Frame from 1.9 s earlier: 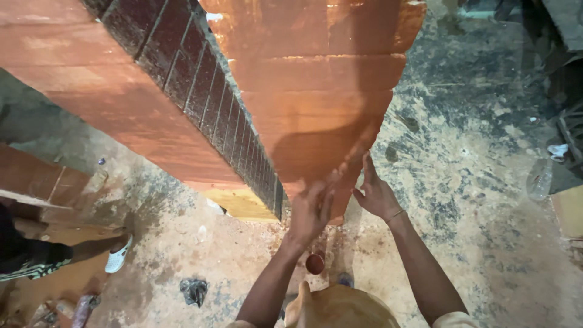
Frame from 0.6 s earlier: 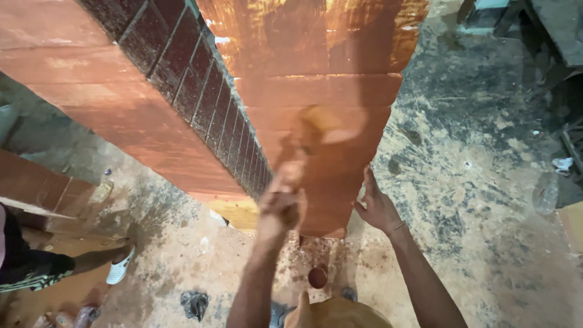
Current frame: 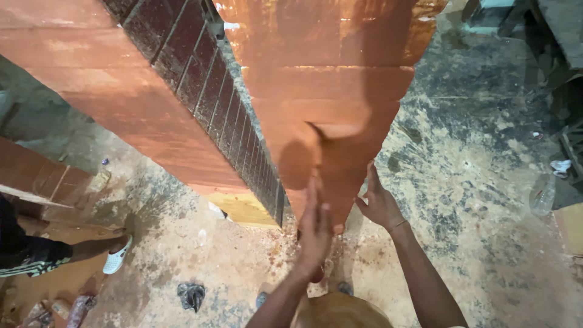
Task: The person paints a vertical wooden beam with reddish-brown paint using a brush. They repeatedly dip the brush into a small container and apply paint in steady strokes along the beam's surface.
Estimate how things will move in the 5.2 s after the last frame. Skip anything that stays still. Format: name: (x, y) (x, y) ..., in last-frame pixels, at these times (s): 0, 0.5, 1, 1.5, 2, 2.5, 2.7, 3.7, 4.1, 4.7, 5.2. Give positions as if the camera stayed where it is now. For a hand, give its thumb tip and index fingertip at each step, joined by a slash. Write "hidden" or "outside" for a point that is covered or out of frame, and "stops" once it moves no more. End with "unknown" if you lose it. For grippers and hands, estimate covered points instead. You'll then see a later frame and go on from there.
wide paintbrush: (315, 157) (264, 170) (331, 174) (300, 179) (301, 183) (295, 195) (252, 203) (260, 209) (329, 194) (255, 191) (355, 188)
left hand: (326, 207)/(314, 180) (265, 208)/(259, 191) (335, 213)/(328, 191) (295, 214)/(291, 192) (315, 216)/(319, 212) (286, 219)/(286, 209) (263, 219)/(257, 211) (267, 226)/(265, 217) (328, 223)/(326, 212) (264, 213)/(257, 200) (336, 222)/(339, 206)
right hand: (356, 201)/(373, 164) (359, 198)/(377, 161) (357, 199)/(374, 162) (358, 199)/(375, 161) (358, 203)/(375, 162) (369, 205)/(377, 164) stops

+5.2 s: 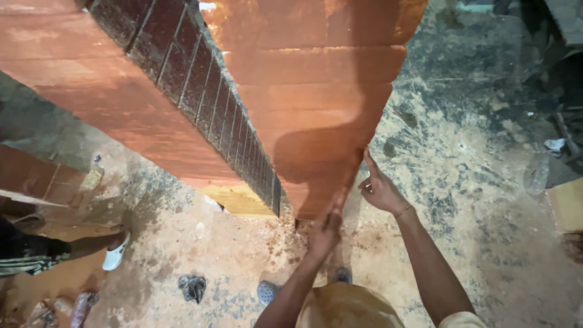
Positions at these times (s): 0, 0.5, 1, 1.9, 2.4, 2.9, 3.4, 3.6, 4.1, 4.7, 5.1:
wide paintbrush: (351, 178) (278, 173) (292, 169) (321, 152) (261, 147) (300, 126) (270, 103) (395, 121) (368, 157) (324, 158) (358, 146)
left hand: (333, 213)/(335, 196) (292, 203)/(283, 185) (294, 201)/(286, 188) (313, 187)/(311, 170) (275, 186)/(266, 166) (294, 166)/(300, 164) (284, 160)/(267, 136) (374, 173)/(375, 150) (345, 203)/(343, 178) (267, 175)/(266, 149) (243, 160)/(239, 133)
right hand: (365, 191)/(368, 148) (362, 190)/(365, 150) (363, 189)/(363, 154) (362, 190)/(362, 152) (362, 188)/(366, 148) (360, 189)/(367, 147) (358, 188)/(368, 147) (358, 189)/(363, 155) (362, 192)/(354, 171) (322, 183)/(321, 174) (374, 181)/(367, 163)

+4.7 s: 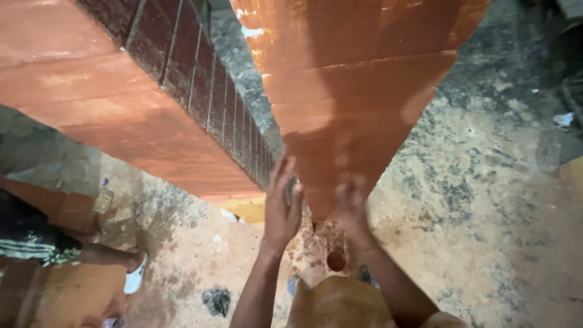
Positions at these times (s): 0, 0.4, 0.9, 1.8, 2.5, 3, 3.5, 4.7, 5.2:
wide paintbrush: (343, 159) (381, 144) (343, 154) (359, 176) (400, 193) (313, 211) (398, 201) (348, 198) (391, 191)
left hand: (298, 185)/(292, 159) (273, 174)/(263, 146) (262, 158)/(267, 134) (300, 178)/(289, 148) (311, 181)/(288, 156) (319, 183)/(290, 159) (313, 184)/(290, 160) (306, 182)/(294, 163) (298, 172)/(285, 151)
right hand: (344, 185)/(341, 175) (401, 179)/(391, 161) (341, 183)/(347, 170) (351, 202)/(354, 196) (398, 216)/(398, 207) (319, 229)/(318, 224) (393, 220)/(393, 215) (343, 217)/(344, 208) (392, 214)/(392, 207)

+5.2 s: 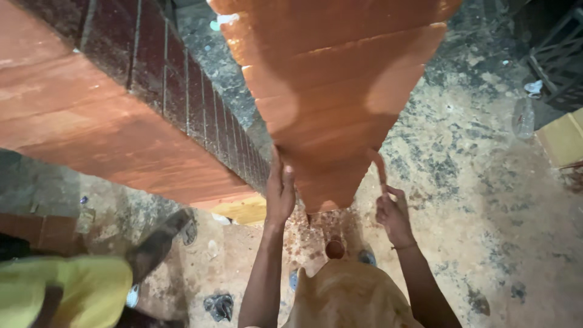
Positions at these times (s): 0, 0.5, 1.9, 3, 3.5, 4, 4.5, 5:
wide paintbrush: (382, 173) (307, 193) (422, 148) (349, 161) (402, 153) (316, 179) (413, 148) (316, 162)
left hand: (289, 166)/(273, 146) (285, 165)/(274, 145) (293, 165)/(274, 139) (288, 160)/(270, 139) (284, 161)/(273, 140) (280, 159)/(274, 142) (291, 159)/(265, 136) (272, 141)/(270, 135)
right hand: (385, 196)/(384, 189) (325, 209)/(323, 202) (416, 171)/(413, 162) (352, 191)/(350, 183) (401, 177)/(400, 168) (334, 198)/(328, 190) (402, 174)/(402, 166) (330, 195)/(328, 176)

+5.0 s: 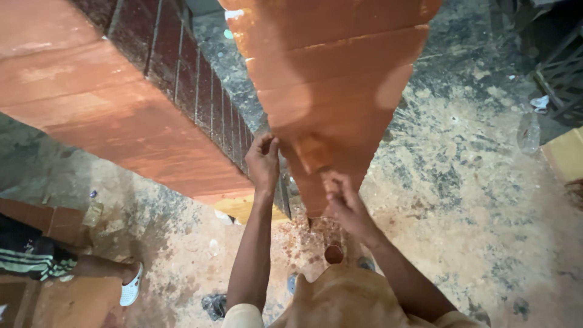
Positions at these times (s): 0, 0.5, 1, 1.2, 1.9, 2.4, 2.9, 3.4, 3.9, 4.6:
wide paintbrush: (316, 161) (319, 170) (321, 144) (317, 127) (331, 164) (347, 158) (371, 153) (378, 163) (382, 157) (383, 178)
right hand: (328, 193)/(327, 175) (324, 197)/(327, 189) (339, 174)/(334, 155) (333, 177)/(334, 152) (341, 188)/(338, 178) (350, 183)/(353, 175) (383, 181)/(379, 164) (382, 186)/(383, 179) (385, 189)/(388, 173) (384, 198)/(384, 190)

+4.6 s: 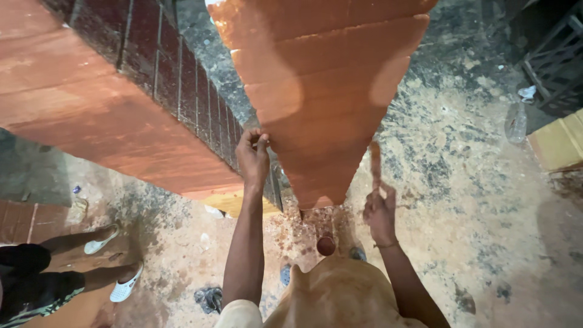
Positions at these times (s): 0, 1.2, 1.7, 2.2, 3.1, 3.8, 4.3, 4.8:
wide paintbrush: (376, 170) (294, 165) (395, 149) (274, 171) (274, 150) (344, 168) (368, 176) (286, 197)
left hand: (265, 134)/(265, 133) (266, 136)/(267, 136) (267, 135)/(266, 134) (266, 133)/(267, 134) (264, 136)/(266, 133) (269, 137)/(269, 136) (275, 158)/(269, 150) (274, 162)/(276, 158)
right hand: (376, 191)/(377, 182) (312, 192)/(305, 182) (401, 178)/(398, 167) (305, 200)/(294, 187) (312, 182)/(301, 167) (339, 191)/(345, 181) (373, 191)/(360, 191) (298, 209)/(295, 217)

